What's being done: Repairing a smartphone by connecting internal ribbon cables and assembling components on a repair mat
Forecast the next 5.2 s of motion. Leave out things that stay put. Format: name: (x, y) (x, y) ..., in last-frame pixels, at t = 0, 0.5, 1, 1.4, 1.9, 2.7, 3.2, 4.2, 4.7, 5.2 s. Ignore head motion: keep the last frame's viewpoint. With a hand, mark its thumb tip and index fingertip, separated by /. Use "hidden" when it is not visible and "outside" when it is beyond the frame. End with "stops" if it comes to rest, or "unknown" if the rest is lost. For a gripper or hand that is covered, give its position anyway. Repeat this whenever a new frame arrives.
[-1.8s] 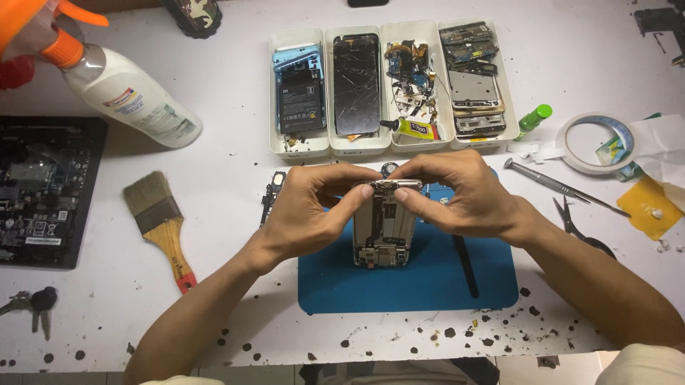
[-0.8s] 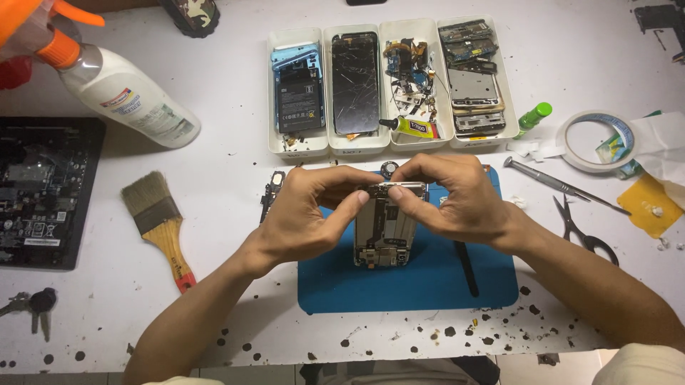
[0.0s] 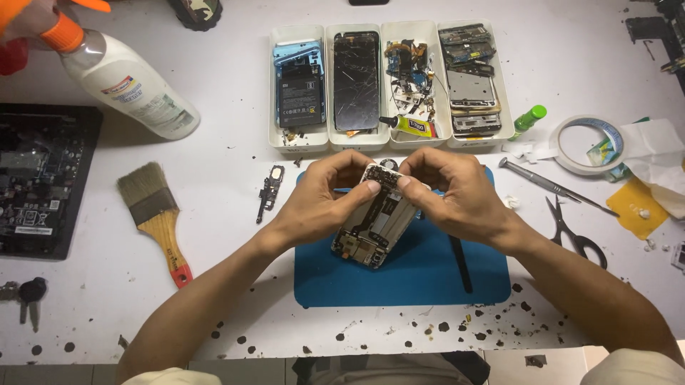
opened smartphone chassis: (376, 217) (382, 227) (373, 260) (367, 270) (362, 247) (359, 235) stops
left hand: (376, 186)/(384, 173) (389, 210)/(405, 203) (404, 234)/(422, 209) (402, 250)/(429, 227) (394, 310)/(383, 278) (383, 280)/(396, 269) (385, 282)/(397, 268) (393, 286)/(401, 266) (392, 285)/(399, 268) (402, 291)/(400, 269)
right hand: (401, 182)/(398, 183) (411, 222)/(407, 223) (422, 240)/(415, 231) (417, 250)/(406, 252) (423, 258)/(413, 261) (421, 263)/(410, 260) (421, 258)/(409, 256) (426, 239)/(421, 232) (420, 251)/(413, 238) (407, 221)/(396, 204)

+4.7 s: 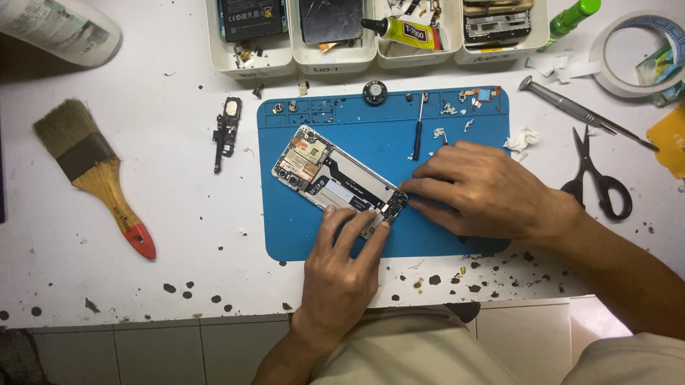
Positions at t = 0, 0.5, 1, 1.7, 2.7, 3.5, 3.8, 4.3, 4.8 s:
opened smartphone chassis: (340, 181) (341, 186) (338, 190) (343, 185) (362, 184) (377, 180) (370, 179) (372, 181) (374, 170)
left hand: (377, 241)/(386, 223) (388, 248)/(386, 224) (365, 253)/(385, 227) (364, 249)/(385, 228) (368, 252)/(385, 236) (354, 250)/(374, 240) (348, 254)/(365, 236) (352, 243)/(361, 240) (365, 232)/(369, 229)
right hand: (411, 202)/(403, 187) (395, 168)/(381, 147) (311, 155)/(278, 156) (320, 153)/(290, 151) (349, 159)/(328, 123) (386, 128)/(368, 109) (379, 123)/(363, 97) (378, 128)/(370, 83) (411, 186)/(397, 170)

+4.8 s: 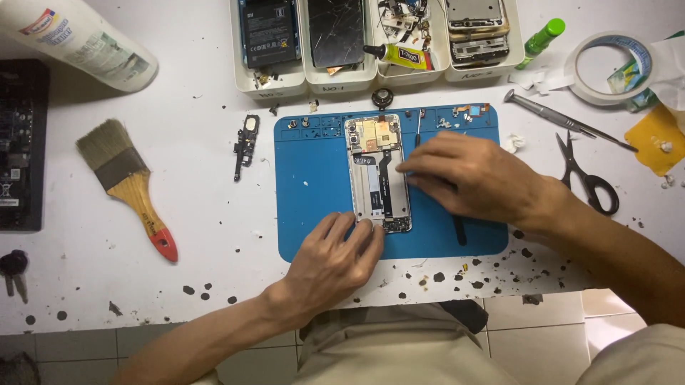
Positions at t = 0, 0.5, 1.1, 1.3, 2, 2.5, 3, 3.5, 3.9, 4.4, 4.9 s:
left hand: (371, 228)/(375, 226) (372, 224)/(372, 226) (373, 222)/(372, 224) (371, 222)/(373, 226) (372, 221)/(374, 224) (373, 220)/(379, 224) (376, 224)/(382, 221) (378, 227)/(382, 223) (369, 219)/(377, 210) (374, 225)/(378, 221) (375, 225)/(380, 222)
right hand: (411, 184)/(399, 169) (399, 233)/(393, 219) (401, 229)/(397, 223) (401, 229)/(397, 223) (399, 230)/(394, 221) (401, 227)/(393, 221) (405, 225)/(400, 221) (397, 227)/(400, 220) (417, 219)/(407, 202) (408, 227)/(404, 217) (405, 225)/(402, 220)

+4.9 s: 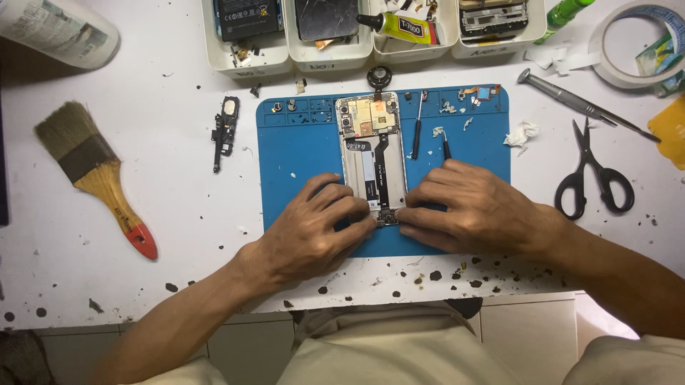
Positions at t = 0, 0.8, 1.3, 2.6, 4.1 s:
left hand: (370, 223)/(375, 221) (371, 229)/(376, 215) (371, 224)/(380, 212) (358, 218)/(328, 229) (378, 251)/(387, 215)
right hand: (402, 225)/(399, 219) (400, 228)/(396, 218) (394, 234)/(390, 219) (421, 207)/(437, 211) (400, 229)/(402, 215)

